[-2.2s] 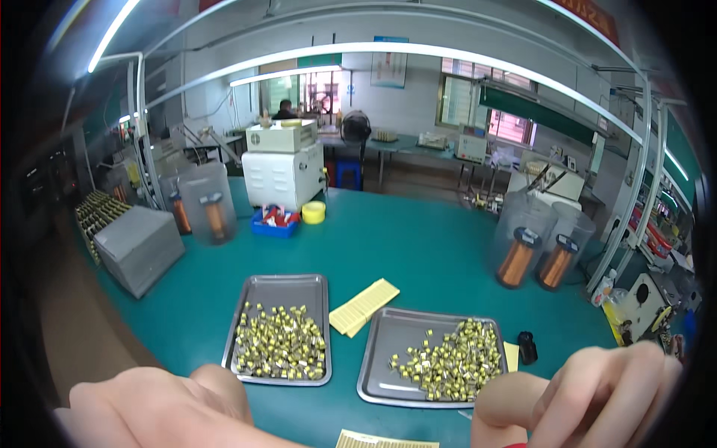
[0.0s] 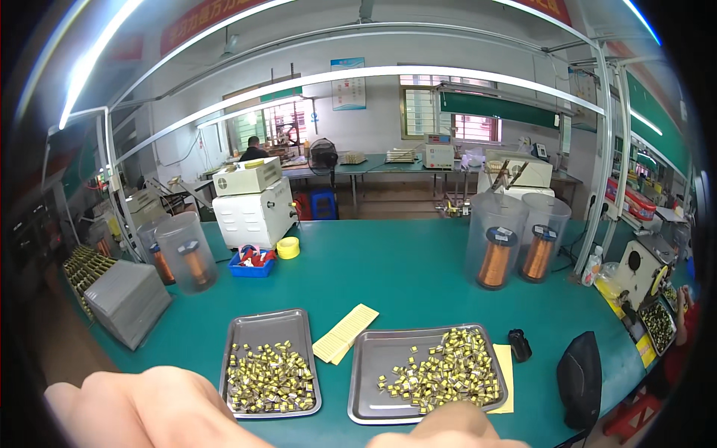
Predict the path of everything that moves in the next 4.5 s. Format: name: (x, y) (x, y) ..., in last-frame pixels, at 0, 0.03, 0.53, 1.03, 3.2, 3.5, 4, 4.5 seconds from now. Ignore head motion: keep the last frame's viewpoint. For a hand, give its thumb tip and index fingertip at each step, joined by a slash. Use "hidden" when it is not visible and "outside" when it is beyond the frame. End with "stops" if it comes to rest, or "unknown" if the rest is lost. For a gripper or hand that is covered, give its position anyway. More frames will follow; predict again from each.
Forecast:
left hand: outside/(178, 386) outside/(180, 388) outside/(232, 413) outside/(260, 432) outside (349, 370)/(346, 348) (397, 379)/(396, 365) (396, 391)/(399, 376)

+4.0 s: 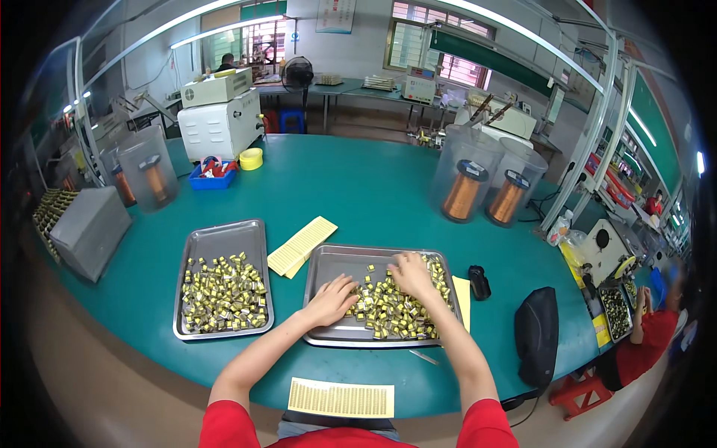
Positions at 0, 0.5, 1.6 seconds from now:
pile of small yellow components: (397, 302) (400, 300) (412, 299)
left hand: (355, 298)/(355, 283) (353, 311)/(356, 296) (329, 329)/(332, 325)
right hand: (388, 268)/(395, 257) (362, 278)/(368, 270) (348, 318)/(347, 310)

